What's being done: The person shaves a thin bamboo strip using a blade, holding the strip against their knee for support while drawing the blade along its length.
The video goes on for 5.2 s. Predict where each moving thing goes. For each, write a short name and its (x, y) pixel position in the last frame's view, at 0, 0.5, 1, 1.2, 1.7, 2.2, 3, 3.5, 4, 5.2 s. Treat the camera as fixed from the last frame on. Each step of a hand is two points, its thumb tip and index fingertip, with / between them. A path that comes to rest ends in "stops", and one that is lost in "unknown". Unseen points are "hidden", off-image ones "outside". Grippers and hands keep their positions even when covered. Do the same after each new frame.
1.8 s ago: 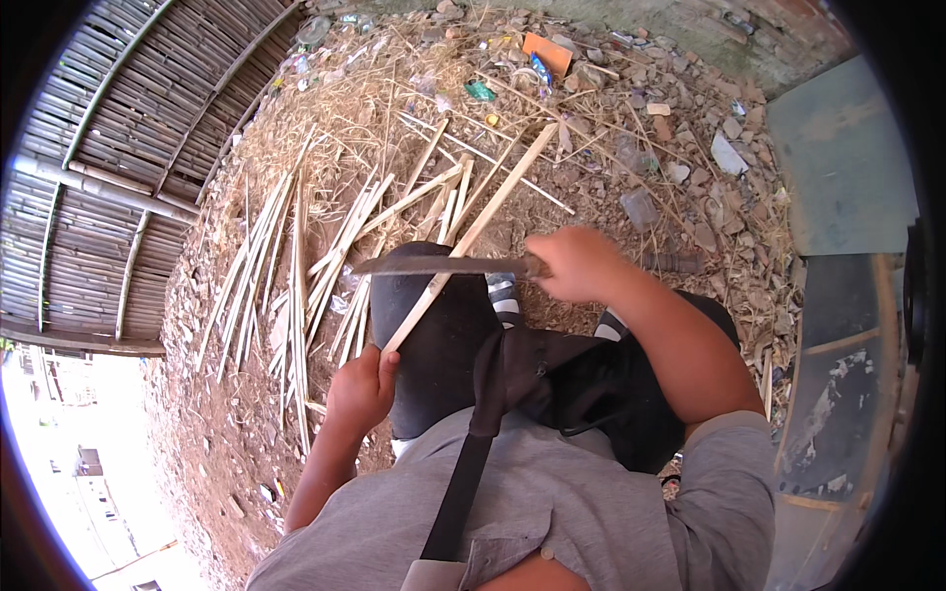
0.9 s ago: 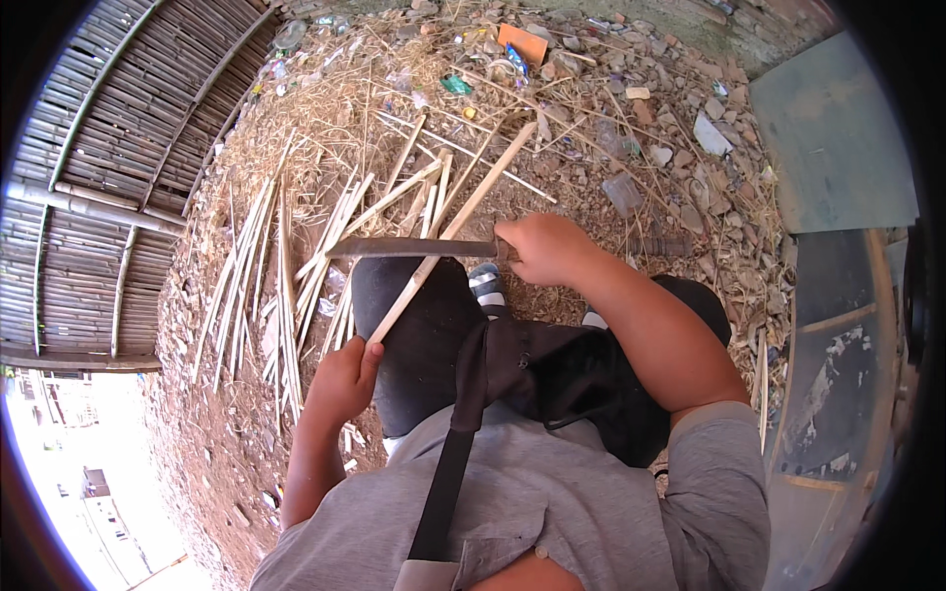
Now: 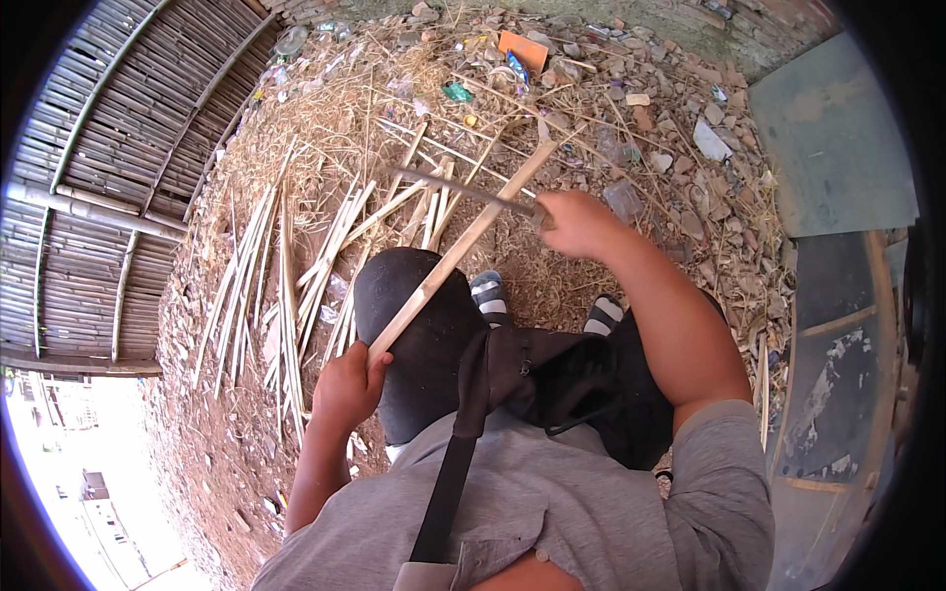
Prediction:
thin pale bamboo strip: (461, 247) (465, 237) (458, 235) (460, 236) (461, 246) (462, 237) (447, 233) (451, 229) (455, 221) (452, 228)
long dark machete blade: (476, 194) (483, 171) (470, 187) (445, 244) (456, 217) (441, 246) (425, 246) (432, 245) (449, 216) (430, 250)
right hand: (545, 238)/(544, 220) (547, 228)/(553, 214) (545, 231)/(545, 217) (539, 249)/(533, 235) (535, 238)/(547, 223) (529, 253)/(534, 237) (511, 270)/(513, 253) (515, 267)/(519, 251) (524, 252)/(528, 234) (532, 250)/(529, 241)

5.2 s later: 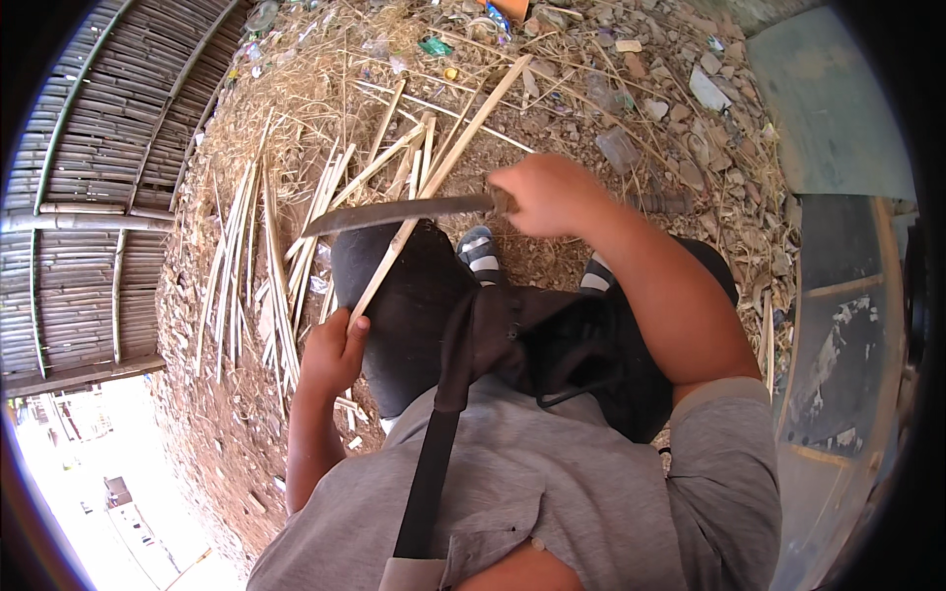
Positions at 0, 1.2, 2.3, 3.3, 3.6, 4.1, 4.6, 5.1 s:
thin pale bamboo strip: (433, 185) (412, 173) (433, 183) (427, 184) (432, 196) stops
long dark machete blade: (409, 210) (728, 327) (428, 211) (472, 141) (430, 218) (457, 196) (457, 169) (450, 160)
right hand: (521, 203)/(517, 194) (702, 371)/(702, 367) (535, 224)/(538, 202) (534, 198)/(541, 181) (526, 230)/(527, 206) (531, 230)/(531, 203) (538, 204)/(542, 187) (540, 197)/(536, 184)

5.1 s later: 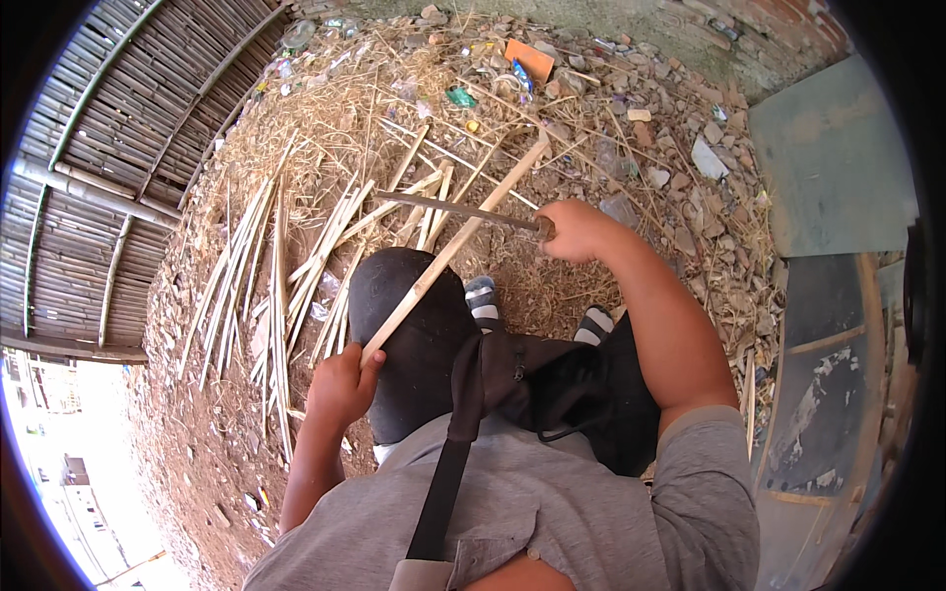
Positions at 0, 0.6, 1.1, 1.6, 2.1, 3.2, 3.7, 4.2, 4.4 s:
long dark machete blade: (467, 211) (484, 192) (482, 198) (501, 182) (493, 182) (453, 233) (460, 233) (474, 229) (460, 244)
right hand: (545, 253)/(542, 241) (551, 240)/(555, 229) (554, 241)/(559, 230) (548, 232)/(557, 215) (550, 236)/(558, 219) (533, 267)/(538, 247) (530, 276)/(533, 244) (536, 267)/(542, 243) (539, 274)/(549, 252)

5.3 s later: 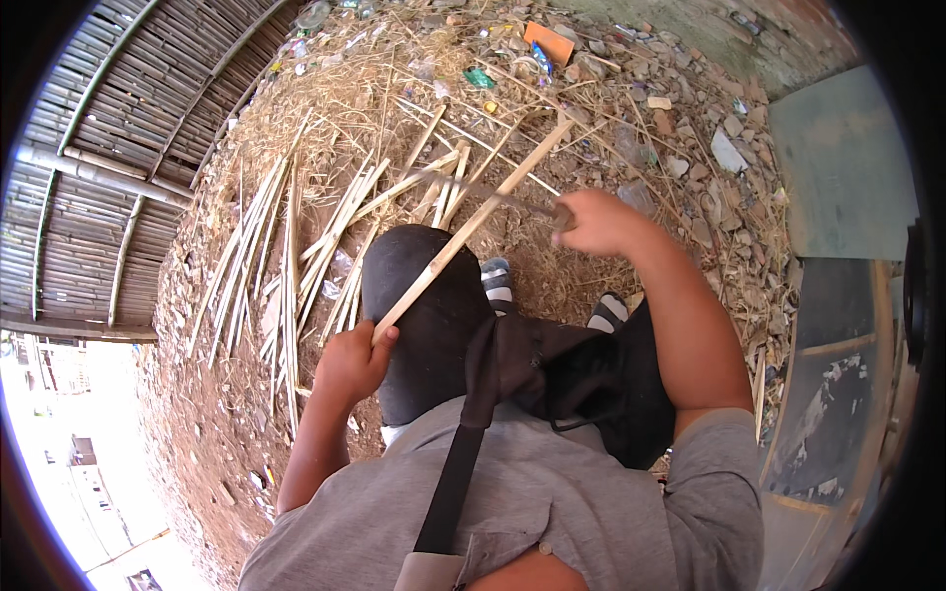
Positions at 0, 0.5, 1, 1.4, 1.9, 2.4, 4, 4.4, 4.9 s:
long dark machete blade: (494, 194) (518, 170) (529, 166) (549, 153) (542, 152) (519, 176) (463, 230) (489, 200) (535, 167)
right hand: (553, 243)/(563, 219) (566, 231)/(576, 212) (577, 223)/(587, 207) (585, 219)/(591, 185) (580, 216)/(586, 195) (573, 238)/(576, 214) (545, 257)/(546, 236) (552, 247)/(552, 226) (586, 223)/(589, 194)

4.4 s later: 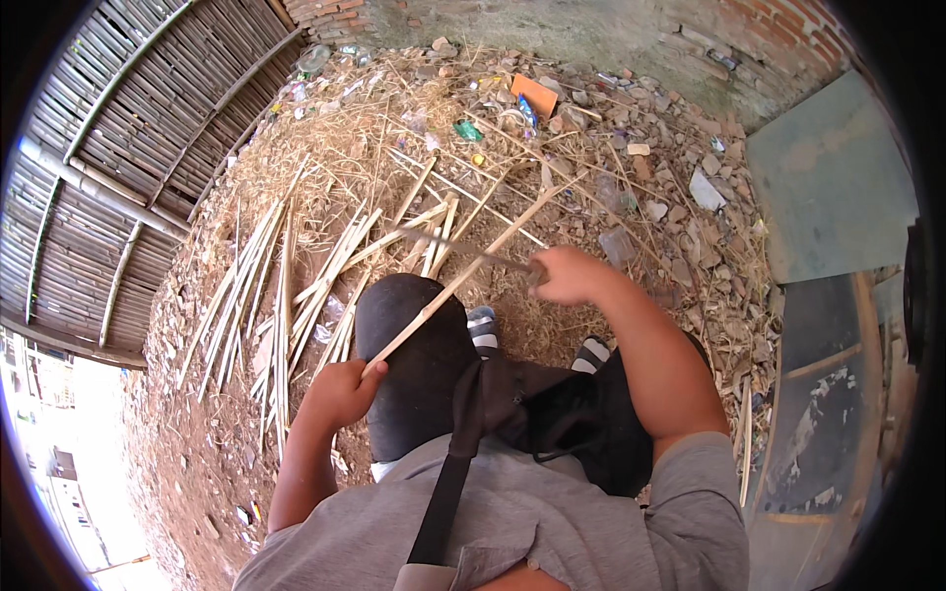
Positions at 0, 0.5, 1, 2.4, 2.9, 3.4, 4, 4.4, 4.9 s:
long dark machete blade: (475, 251) (517, 220) (529, 197) (457, 276) (450, 284) (465, 260) (444, 289) (530, 203) (547, 187)
right hand: (533, 294)/(533, 275) (565, 271)/(568, 243) (569, 256)/(577, 239) (532, 305)/(540, 284) (529, 310)/(532, 285) (528, 301)/(536, 280) (519, 311)/(527, 288) (564, 255)/(574, 234) (569, 248)/(580, 240)

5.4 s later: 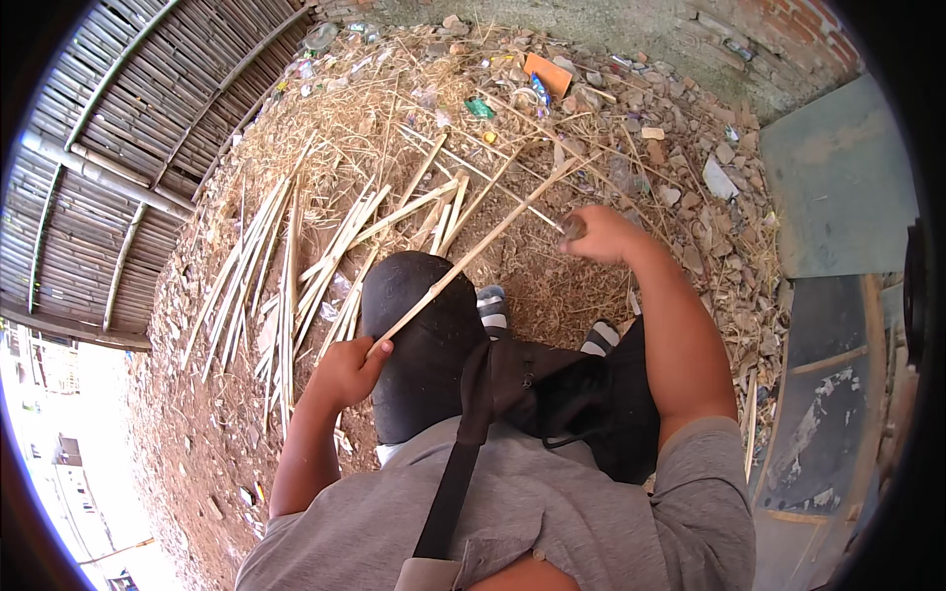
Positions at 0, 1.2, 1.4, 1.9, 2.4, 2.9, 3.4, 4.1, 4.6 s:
long dark machete blade: (511, 194) (519, 189) (504, 204) (488, 218) (516, 185) (531, 170) (515, 187) (537, 177) (526, 183)
right hand: (566, 251)/(568, 230) (570, 246)/(575, 230) (566, 253)/(567, 235) (557, 260)/(560, 246) (573, 244)/(573, 226) (579, 231)/(582, 216) (568, 241)/(571, 230) (579, 237)/(581, 217) (568, 234)/(573, 215)

